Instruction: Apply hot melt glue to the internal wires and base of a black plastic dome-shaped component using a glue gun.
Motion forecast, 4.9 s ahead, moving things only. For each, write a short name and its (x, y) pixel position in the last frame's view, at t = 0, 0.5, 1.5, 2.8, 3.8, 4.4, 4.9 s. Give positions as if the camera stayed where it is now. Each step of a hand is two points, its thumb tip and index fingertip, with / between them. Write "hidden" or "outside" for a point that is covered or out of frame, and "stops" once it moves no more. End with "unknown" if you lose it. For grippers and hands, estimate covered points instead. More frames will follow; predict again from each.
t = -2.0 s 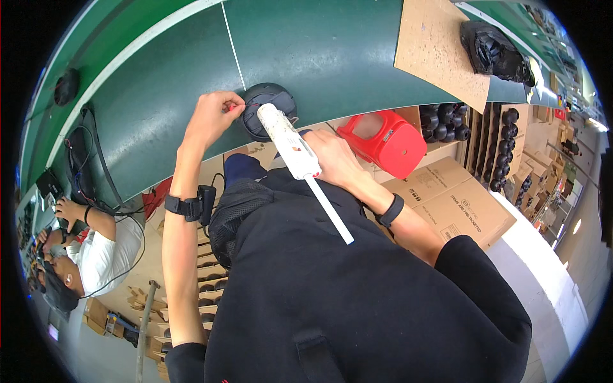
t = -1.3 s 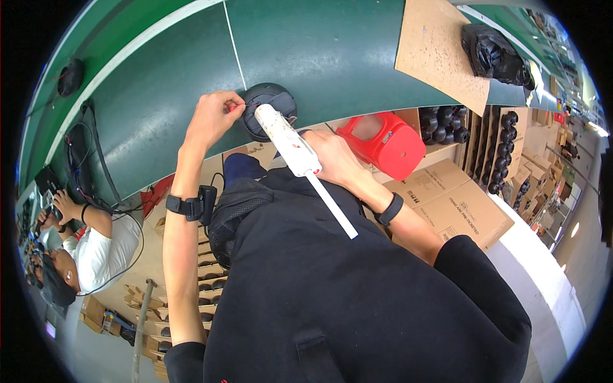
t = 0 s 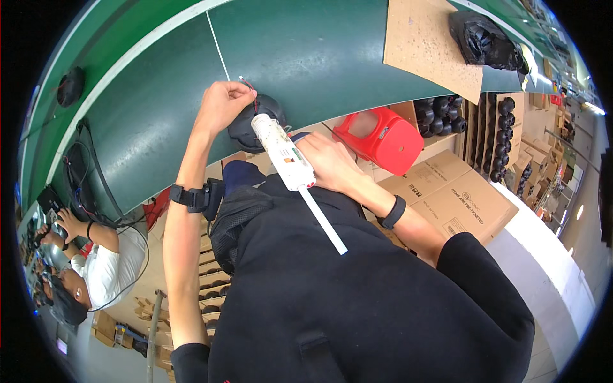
white hot glue gun: (286, 158) (288, 154) (292, 157) (390, 104) (288, 101) (275, 110) (261, 136)
black plastic dome with red wires: (71, 86) (71, 86) (71, 86) (71, 86) (145, 85) (188, 102) (208, 104)
left hand: (253, 93)/(249, 97) (244, 96)/(245, 95) (237, 101)/(236, 93) (158, 67)/(145, 58) (172, 110)/(143, 76) (191, 129)/(186, 79) (198, 105)/(201, 96)
right hand: (299, 172)/(303, 153) (299, 168)/(306, 153) (302, 172)/(306, 155) (364, 132)/(366, 114) (283, 136)/(279, 112) (277, 140)/(277, 121) (276, 159)/(272, 133)

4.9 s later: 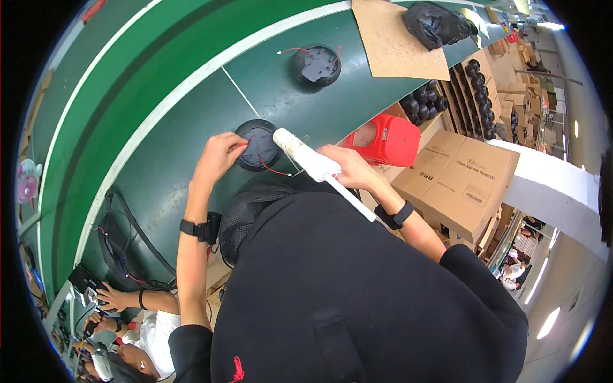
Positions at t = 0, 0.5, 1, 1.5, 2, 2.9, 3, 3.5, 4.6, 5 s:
white hot glue gun: (309, 159) (285, 167) (282, 166) (284, 166) (292, 156) (300, 173) (296, 172) (299, 171) (315, 141) (377, 99)
left hand: (244, 148)/(244, 140) (256, 121)/(253, 119) (256, 121)/(253, 118) (239, 137)/(238, 134) (237, 152)/(236, 144) (258, 134)/(256, 131) (258, 132)/(256, 129) (249, 133)/(249, 132) (239, 166)/(232, 143) (263, 169)/(243, 119)
right hand: (327, 173)/(317, 154) (315, 172)/(298, 158) (311, 173)/(295, 159) (310, 174)/(301, 162) (308, 171)/(303, 159) (324, 180)/(308, 168) (319, 179)/(307, 166) (320, 178)/(314, 168) (332, 164)/(322, 154) (379, 128)/(370, 110)

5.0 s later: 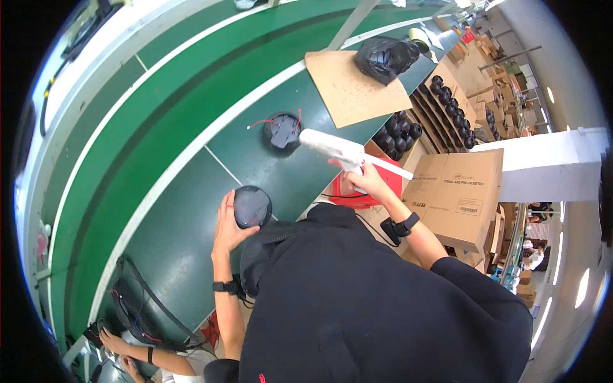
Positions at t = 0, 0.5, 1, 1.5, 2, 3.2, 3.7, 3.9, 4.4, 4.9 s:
white hot glue gun: (339, 150) (335, 92) (339, 95) stops
black plastic dome with red wires: (283, 133) (283, 133) (283, 133) (275, 129) (283, 306) outside stops
black plastic dome with red wires: (251, 207) (243, 194) (260, 222) (310, 315) outside outside stops
left hand: (255, 232)/(230, 190) (257, 214)/(215, 195) (277, 226)/(241, 241) (322, 294)/(300, 331) (365, 376)/outside outside outside outside outside outside
right hand: (347, 175)/(335, 161) (347, 108)/(345, 93) (320, 119)/(314, 97) (283, 139)/(268, 108) (307, 299)/(256, 293) outside outside (259, 371)/(258, 361) (267, 295)/(263, 295) (302, 177)/(299, 177)

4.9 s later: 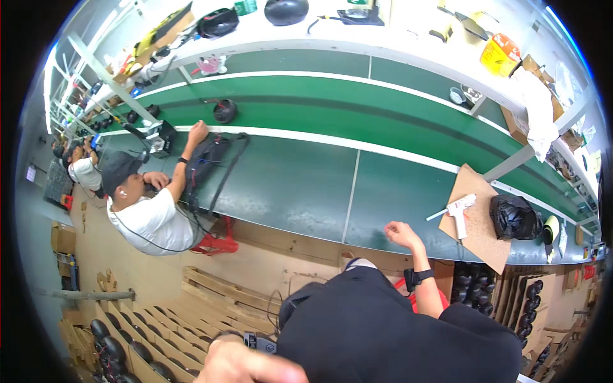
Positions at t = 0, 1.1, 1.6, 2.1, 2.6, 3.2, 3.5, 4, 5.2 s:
white hot glue gun: (459, 210) (459, 210) (459, 210) (459, 210) (458, 208) (466, 218) (444, 212) (437, 221) (385, 213)
black plastic dome with red wires: (225, 111) (225, 111) (235, 115) (302, 146) (367, 205) (363, 208) stops
left hand: (277, 368)/(286, 374) (264, 128)/(263, 125) (242, 123)/(237, 114) (286, 157)/(291, 149) (352, 212)/(352, 209) (346, 207)/(345, 206) (351, 208)/(357, 203) (347, 202)/(345, 204) (351, 201)/(351, 199)
right hand: (387, 229)/(385, 229) (392, 241)/(391, 241) (401, 286)/(404, 283) (418, 263)/(418, 261) (449, 231)/(463, 219) (452, 235)/(454, 233) (429, 233)/(429, 227) (422, 239)/(421, 232) (392, 243)/(391, 232)

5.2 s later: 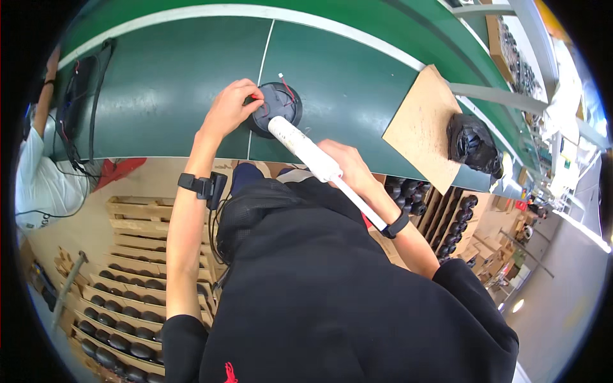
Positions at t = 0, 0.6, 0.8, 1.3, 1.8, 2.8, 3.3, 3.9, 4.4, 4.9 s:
white hot glue gun: (308, 152) (280, 143) (280, 141) (285, 141) (290, 139) (291, 144) (299, 143) (290, 156) stops
black plastic dome with red wires: (274, 109) (274, 109) (274, 109) (274, 109) (274, 109) (274, 109) (273, 125) (268, 127) stops
left hand: (257, 100)/(257, 96) (265, 103)/(263, 99) (265, 103)/(263, 100) (264, 103)/(263, 100) (249, 124)/(249, 119) (245, 122)/(245, 119) (245, 142)/(243, 134) (270, 109)/(274, 102) (255, 113)/(259, 107) (246, 118)/(251, 112)
right hand: (319, 174)/(318, 155) (314, 166)/(315, 150) (317, 164)/(318, 149) (319, 157)/(323, 151) (320, 158)/(323, 151) (323, 162)/(327, 155) (327, 171)/(327, 156) (311, 176)/(314, 162) stops

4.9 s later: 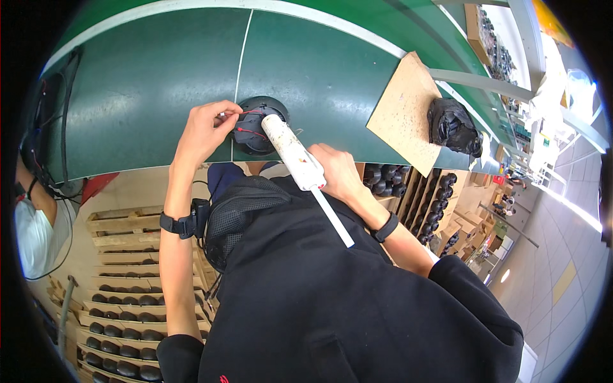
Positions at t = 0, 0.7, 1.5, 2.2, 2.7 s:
white hot glue gun: (296, 156) (297, 153) (296, 158) (354, 134) hidden
left hand: (234, 116)/(238, 109) (236, 143)/(243, 137) (229, 118)/(230, 111) (229, 158)/(228, 103) (248, 153)/(241, 96)
right hand: (307, 170)/(312, 159) (309, 173)/(314, 157) (308, 178)/(308, 158) (349, 153)/(349, 142) (376, 105)/(383, 103)

